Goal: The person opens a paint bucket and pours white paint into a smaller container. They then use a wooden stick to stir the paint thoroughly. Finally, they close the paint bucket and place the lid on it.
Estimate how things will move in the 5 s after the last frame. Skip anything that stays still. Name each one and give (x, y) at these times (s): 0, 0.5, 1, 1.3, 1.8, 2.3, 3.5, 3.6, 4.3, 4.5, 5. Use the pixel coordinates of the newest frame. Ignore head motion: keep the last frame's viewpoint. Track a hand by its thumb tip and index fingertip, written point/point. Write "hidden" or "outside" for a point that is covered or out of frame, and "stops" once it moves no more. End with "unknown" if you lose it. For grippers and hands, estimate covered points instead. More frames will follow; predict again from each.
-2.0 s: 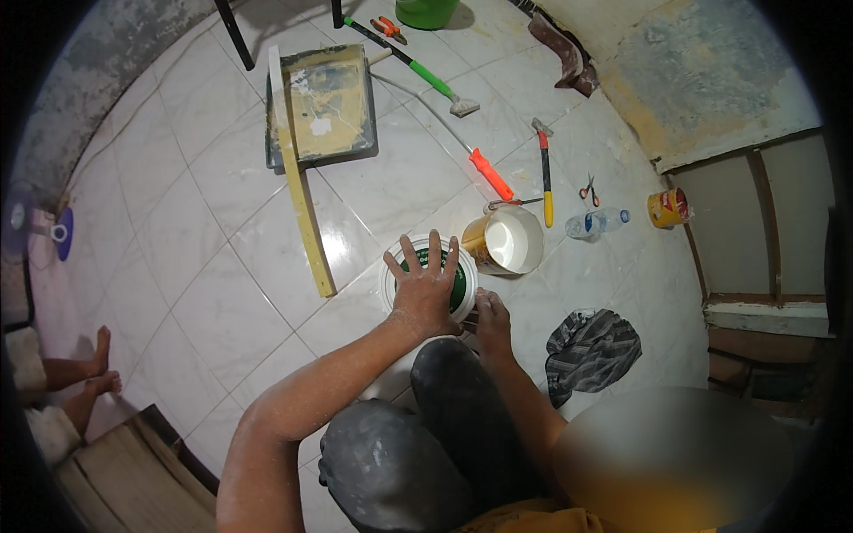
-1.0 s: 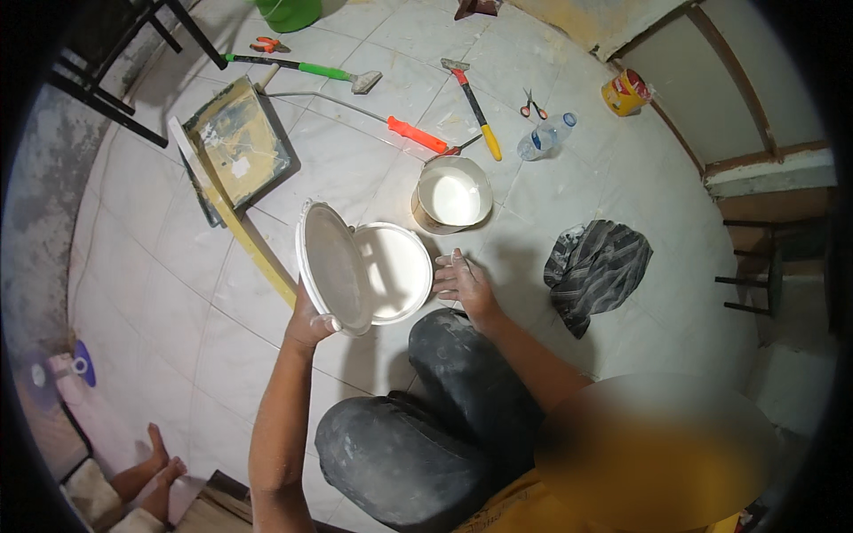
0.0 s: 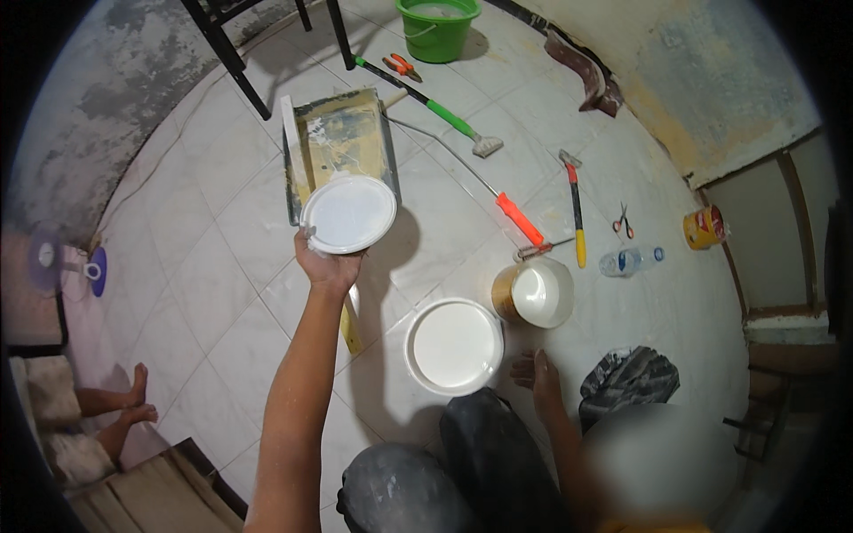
white bucket lid with green label: (349, 215) (355, 198) (349, 192) stops
white and orange paint bucket: (454, 346) (454, 346) (432, 338) (446, 335) (433, 373) (450, 355) (464, 314) (464, 313) (464, 311) stops
left hand: (305, 224)/(337, 199) (331, 209)/(349, 218) (394, 351)/(385, 370) (407, 342)/(403, 346) (392, 361)/(389, 360) (422, 322)/(421, 323) (480, 254)/(456, 257) (479, 254)/(455, 256) (491, 253)/(465, 254) (492, 251)/(467, 250) (499, 243)/(473, 242)
right hand: (542, 351)/(522, 355) (525, 354)/(508, 355) (474, 305)/(470, 308) (492, 298)/(490, 309) (486, 372)/(481, 369) (509, 378)/(496, 377) (525, 340)/(508, 344) (524, 341)/(508, 344) (521, 341)/(503, 340) (525, 341)/(503, 338) (526, 339)/(502, 333)

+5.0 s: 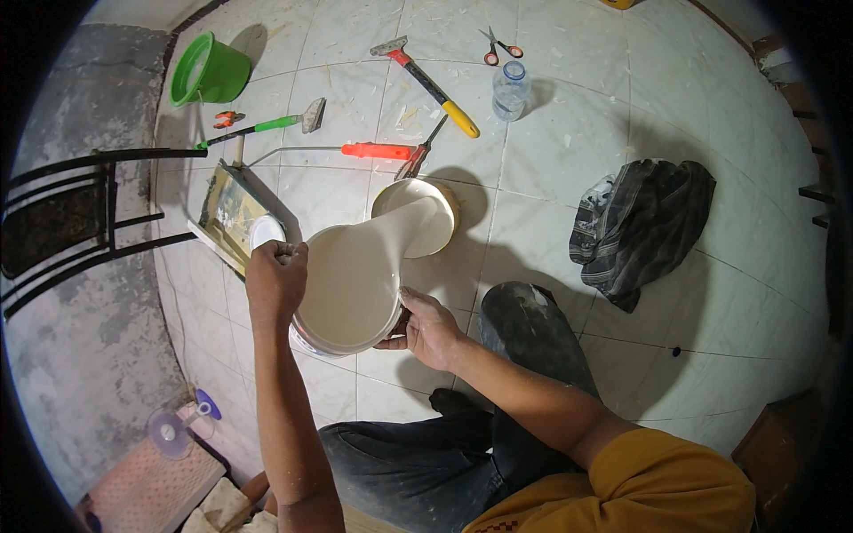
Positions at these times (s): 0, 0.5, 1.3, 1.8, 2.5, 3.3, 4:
white and orange paint bucket: (345, 289) (329, 290) (269, 322) (269, 308) (325, 344) (338, 336) (337, 336)
dark striped cloth: (638, 228) (638, 228) (638, 228) (638, 228) (638, 228) (638, 228) (542, 272)
left hand: (301, 246)/(291, 258) (270, 256)/(270, 264) (163, 316)/(175, 305) (149, 321)/(170, 298) (267, 346)/(291, 343) (308, 323)/(303, 318) (316, 470)/(311, 454)
right hand: (403, 287)/(380, 295) (394, 289)/(376, 303) (311, 391)/(331, 379) (304, 405)/(329, 384) (354, 360)/(380, 357) (405, 332)/(413, 326) (491, 289)/(480, 267)

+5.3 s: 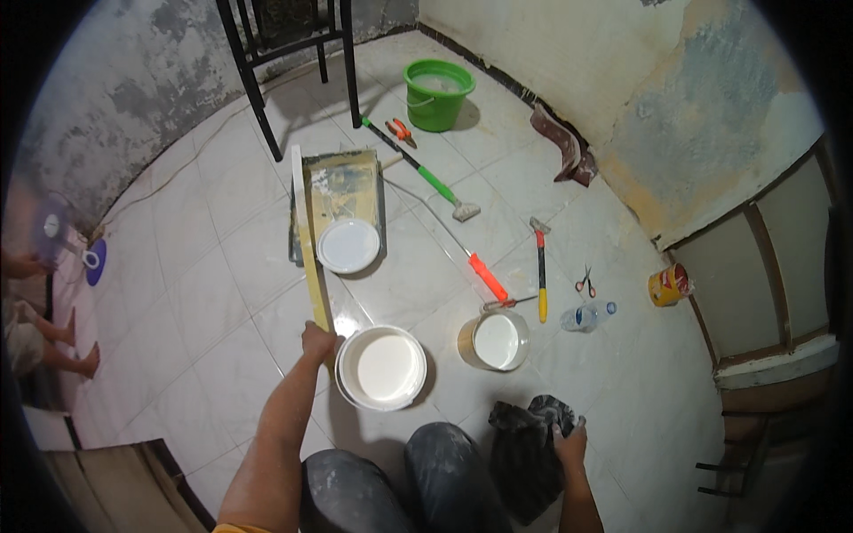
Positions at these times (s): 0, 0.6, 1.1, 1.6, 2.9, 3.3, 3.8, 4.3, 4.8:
long yellow wooden stick: (308, 253) (264, 257) (581, 520) (718, 453) (642, 341) (634, 328) (639, 332) stops
dark striped cloth: (529, 453) (554, 464) stops
left hand: (334, 334)/(316, 328) (268, 382)/(269, 374) outside/(595, 532) (674, 477)/(680, 432) (589, 335)/(583, 313) (583, 339)/(580, 311) (586, 346)/(586, 313) (591, 341)/(589, 310) (595, 334)/(590, 309)
right hand: (556, 428)/(582, 417) (546, 428)/(581, 396) outside unknown

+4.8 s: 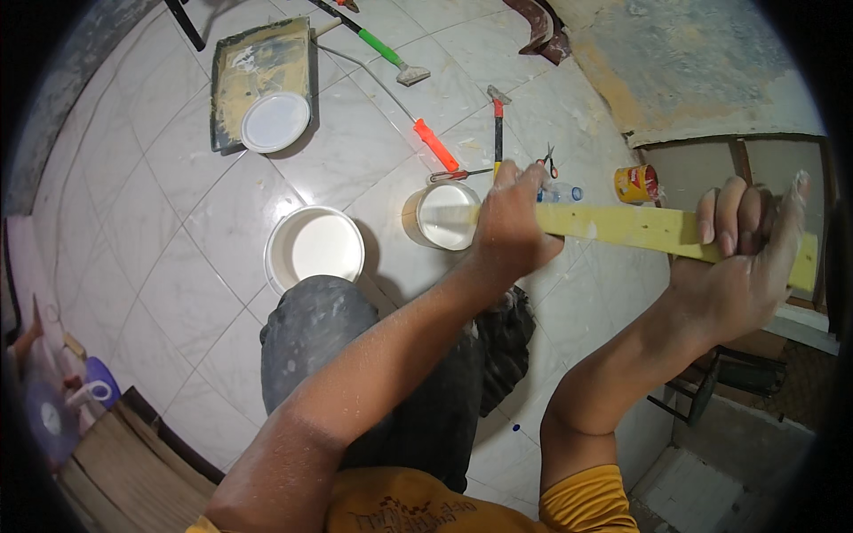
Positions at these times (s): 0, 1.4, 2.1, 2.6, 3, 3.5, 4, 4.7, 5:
long yellow wooden stick: (618, 227) (602, 223) (615, 242) (616, 238) (614, 224) (611, 211) (614, 207) (602, 188) (595, 171)
left hand: (554, 218)/(549, 186) (558, 226)/(545, 178) (564, 236)/(559, 186) (561, 243)/(559, 204) (560, 219)/(556, 188) (558, 217)/(553, 180) (557, 223)/(552, 192) (540, 192)/(532, 170) (533, 211)/(525, 195)
right hand: (788, 180)/(750, 221) (793, 211)/(770, 233) (792, 221)/(761, 242) (790, 201)/(761, 245) (783, 180)/(750, 226) (782, 139)/(753, 183) (765, 112)/(744, 163) (793, 151)/(748, 145) unknown

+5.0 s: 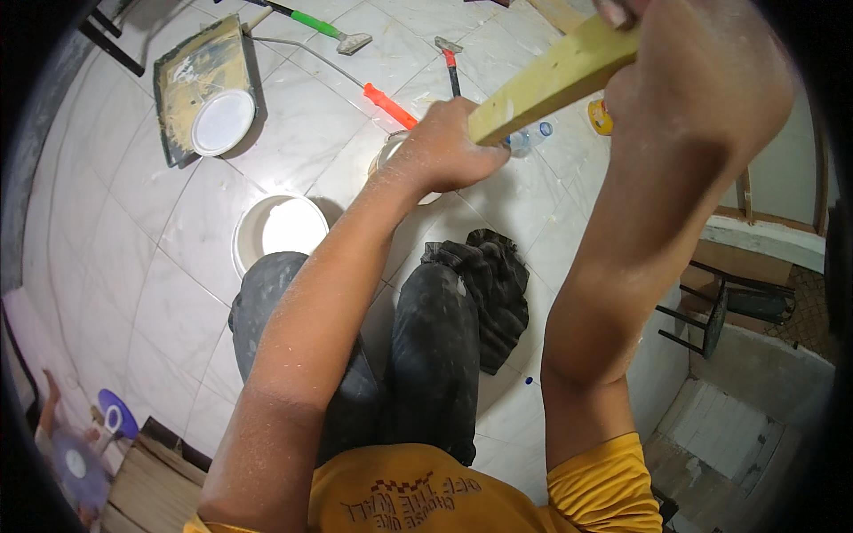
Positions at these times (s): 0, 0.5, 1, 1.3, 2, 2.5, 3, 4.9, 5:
long yellow wooden stick: (540, 87) (582, 137) (572, 141) (580, 161) (558, 129) (567, 138) (569, 141) (566, 121) (566, 120)
left hand: (492, 151)/(482, 136) (512, 162)/(498, 149) (517, 165)/(499, 135) (519, 183)/(501, 159) (511, 141)/(494, 134) (517, 156)/(497, 149) (512, 162)/(490, 151) (510, 153)/(495, 132) (508, 147)/(494, 126)

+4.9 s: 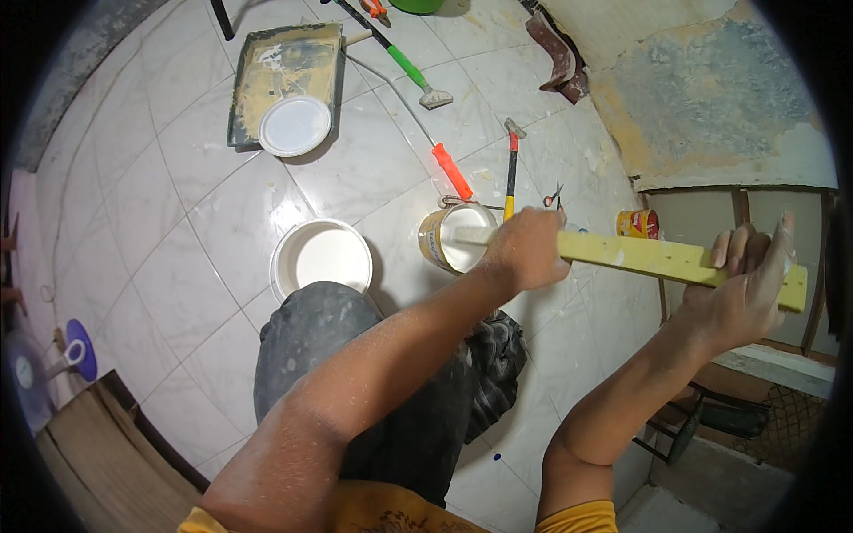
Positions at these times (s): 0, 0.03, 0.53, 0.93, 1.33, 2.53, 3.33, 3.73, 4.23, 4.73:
long yellow wooden stick: (624, 253) (624, 252) (623, 243) (622, 261) (629, 275) (620, 261) (624, 280) (624, 285) (631, 279) (625, 291)
left hand: (560, 258)/(553, 235) (560, 252)/(553, 230) (559, 246)/(549, 231) (561, 266)/(554, 249) (563, 278)/(557, 261) (560, 256)/(546, 239) (553, 268)/(542, 254) (555, 269)/(550, 246) (551, 266)/(539, 254) (542, 278)/(534, 265)
right hand: (779, 217)/(766, 233) (780, 219)/(766, 232) (779, 205)/(766, 198) (781, 223)/(769, 233) (779, 230)/(763, 240) (784, 258)/(765, 254) (784, 245)/(757, 265) (780, 252)/(749, 291) (789, 240)/(757, 267) (798, 275)/(764, 284)

